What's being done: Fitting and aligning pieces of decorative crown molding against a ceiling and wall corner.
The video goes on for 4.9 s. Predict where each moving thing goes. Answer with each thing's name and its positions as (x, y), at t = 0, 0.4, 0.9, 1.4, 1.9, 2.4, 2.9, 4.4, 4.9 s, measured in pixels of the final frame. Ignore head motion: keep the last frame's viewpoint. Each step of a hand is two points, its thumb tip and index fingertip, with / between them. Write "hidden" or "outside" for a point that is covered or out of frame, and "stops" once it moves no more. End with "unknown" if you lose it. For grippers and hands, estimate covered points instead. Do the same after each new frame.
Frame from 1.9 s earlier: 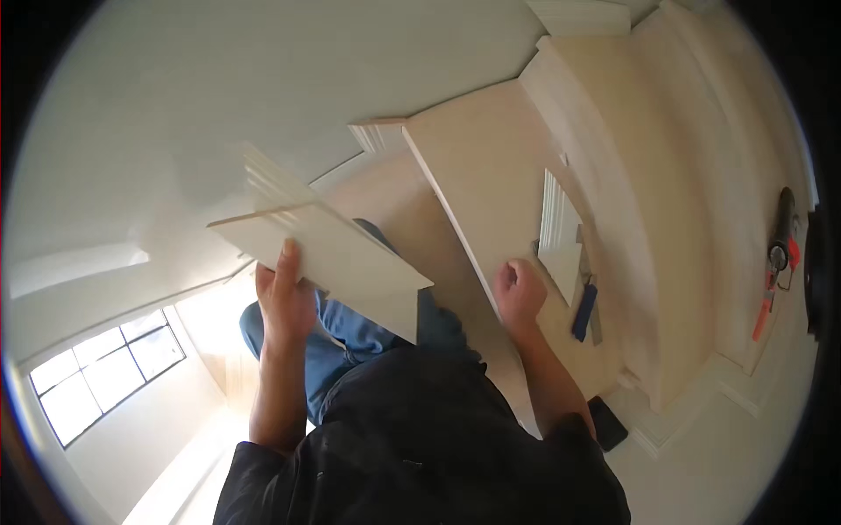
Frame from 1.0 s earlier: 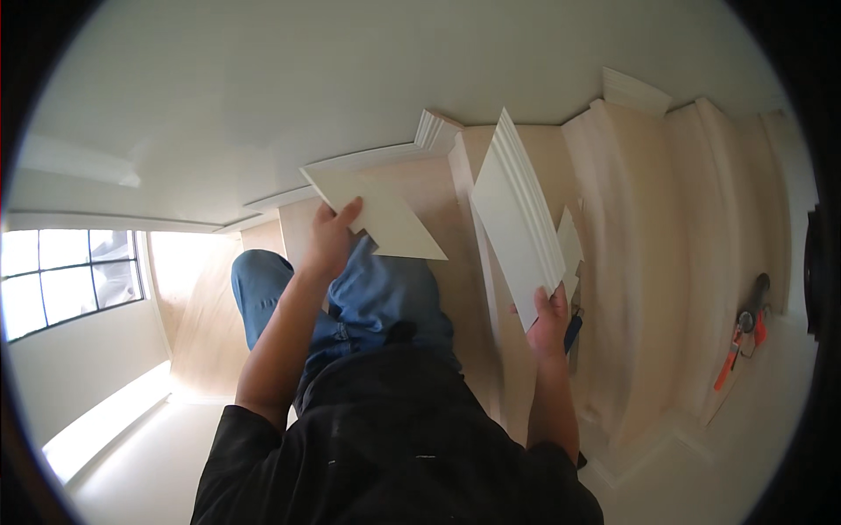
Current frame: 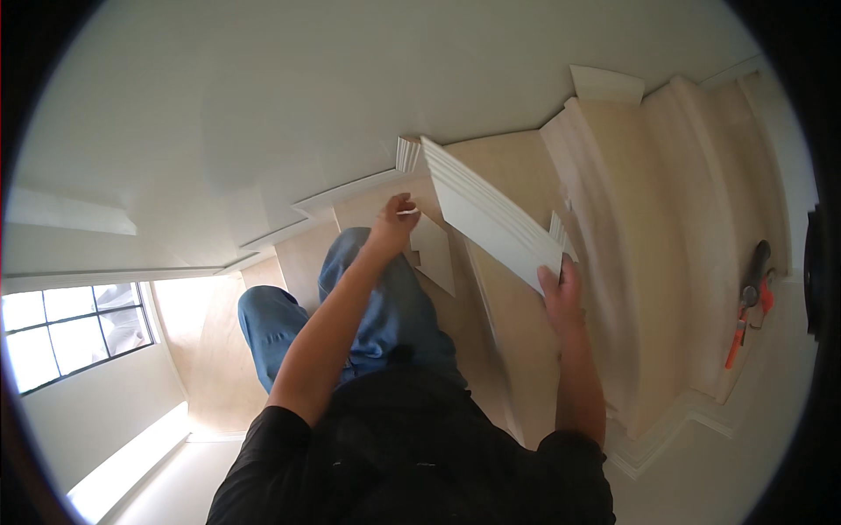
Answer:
long white mitered molding piece: (489, 217) (448, 172) (464, 137) (470, 137) (465, 135) (464, 134) (471, 128) (472, 122) (472, 120)
left hand: (415, 211)/(402, 194) (359, 160)/(362, 153) (393, 145)/(390, 138) (398, 144)/(397, 138) (400, 138)/(396, 135) (401, 141)/(394, 137) (403, 136)/(398, 134) (405, 132)/(401, 130) (406, 129)/(402, 125)
right hand: (542, 266)/(543, 251) (516, 188)/(522, 170) (517, 135)/(527, 121) (519, 131)/(529, 118) (507, 134)/(531, 117) (499, 136)/(528, 114) (515, 127)/(534, 113) (506, 124)/(535, 103) (498, 123)/(537, 103)

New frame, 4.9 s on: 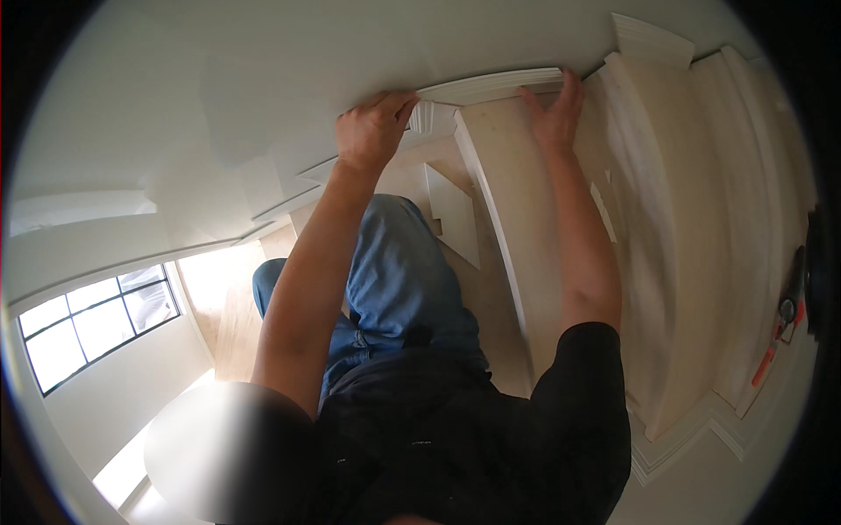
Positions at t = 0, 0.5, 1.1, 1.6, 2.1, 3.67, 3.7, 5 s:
long white mitered molding piece: (489, 87) (487, 88) (485, 88) (504, 84) (516, 83) (501, 91) (500, 90) (481, 93)
left hand: (414, 99)/(410, 95) (413, 102)/(407, 98) (413, 125)/(397, 107) (415, 166)/(426, 138) (437, 151)/(451, 126) (438, 149)/(456, 123) (438, 148)/(457, 123) (419, 102)/(402, 111)
right hand: (519, 89)/(563, 68) (469, 101)/(482, 79) (472, 99)/(482, 78) (522, 83)/(555, 74) (554, 82)/(581, 76) (556, 73)/(572, 74) (555, 73)/(573, 74) (510, 98)/(547, 68)

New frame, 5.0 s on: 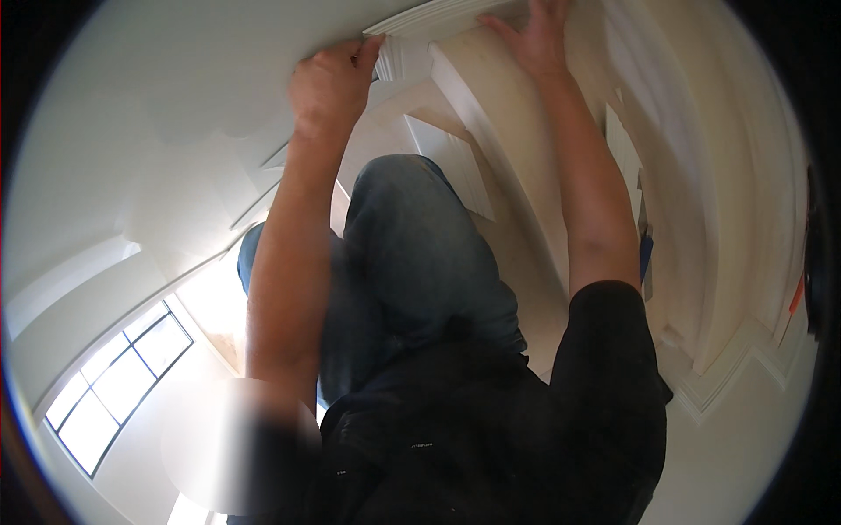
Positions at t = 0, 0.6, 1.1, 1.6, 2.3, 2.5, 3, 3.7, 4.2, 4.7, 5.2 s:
left hand: (379, 41)/(361, 59) (381, 38)/(365, 64) (388, 44)/(366, 62) (390, 41)/(371, 57) (390, 42)/(370, 56) (393, 43)/(373, 54) (391, 42)/(372, 56) (403, 89)/(379, 45) (394, 100)/(373, 43) (388, 95)/(386, 45) (382, 96)/(376, 43)
right hand: (488, 21)/outside (485, 22)/outside (498, 16)/outside (493, 15)/outside (436, 31)/(422, 9) (437, 29)/(423, 11) (427, 34)/(418, 16) (451, 33)/(426, 13) (449, 27)/(432, 5) (446, 37)/(433, 12) (461, 36)/(448, 6)

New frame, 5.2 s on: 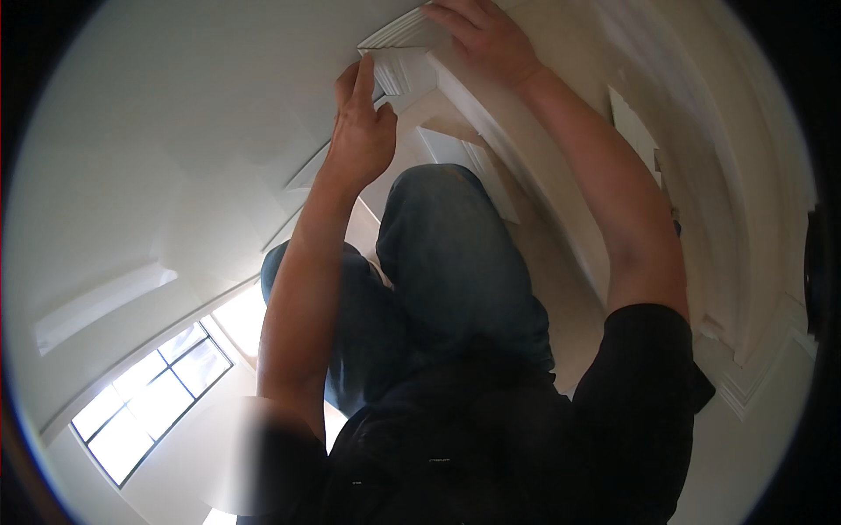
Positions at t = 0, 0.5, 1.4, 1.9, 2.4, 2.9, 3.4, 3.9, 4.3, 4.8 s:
long white mitered molding piece: (434, 18) (446, 15) (445, 16) (442, 19) (448, 18) (446, 16) (455, 15) stops
left hand: (383, 107)/(369, 57) (391, 106)/(379, 56) (362, 75)/(367, 45) (359, 74)/(363, 46) (360, 74)/(364, 45) (359, 73)/(364, 45) (362, 71)/(368, 46) (361, 72)/(371, 45) (351, 75)/(366, 46) (353, 71)/(365, 50)
right hand: (451, 38)/(431, 11) (449, 35)/(424, 10) (449, 29)/(439, 1) (487, 11)/outside (421, 53)/(438, 53) (418, 58)/(439, 52) (430, 59)/(433, 57) (371, 93)/(410, 65) (375, 95)/(416, 60) (368, 102)/(408, 72)

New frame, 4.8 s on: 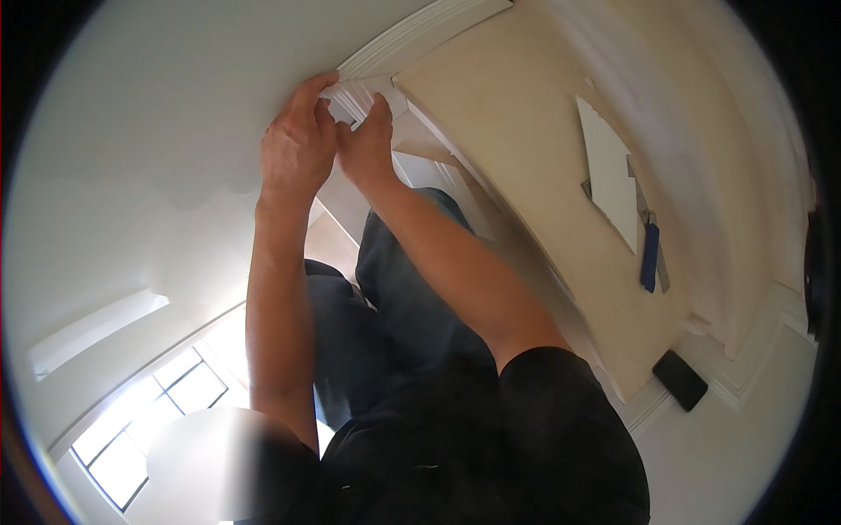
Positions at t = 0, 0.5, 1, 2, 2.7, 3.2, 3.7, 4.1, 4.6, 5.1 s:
long white mitered molding piece: (420, 37) (419, 36) (413, 37) (413, 37) (415, 57) (418, 38) (426, 37) (419, 39) (411, 39) (409, 38)
left hand: (320, 101)/(331, 79) (317, 103)/(326, 81) (294, 115)/(297, 93) (326, 121)/(326, 103) (357, 127)/(350, 100) (360, 120)/(353, 96) (345, 117)/(343, 96) (339, 120)/(327, 95) (342, 123)/(323, 93) (348, 127)/(323, 90)
right hand: (339, 128)/(378, 95) (337, 126)/(376, 94) (345, 124)/(375, 102) (383, 76)/(393, 34) (422, 56)/(415, 42) (411, 46)/(403, 27) (474, 17)/outside (463, 22)/outside (449, 27)/outside (451, 23)/outside

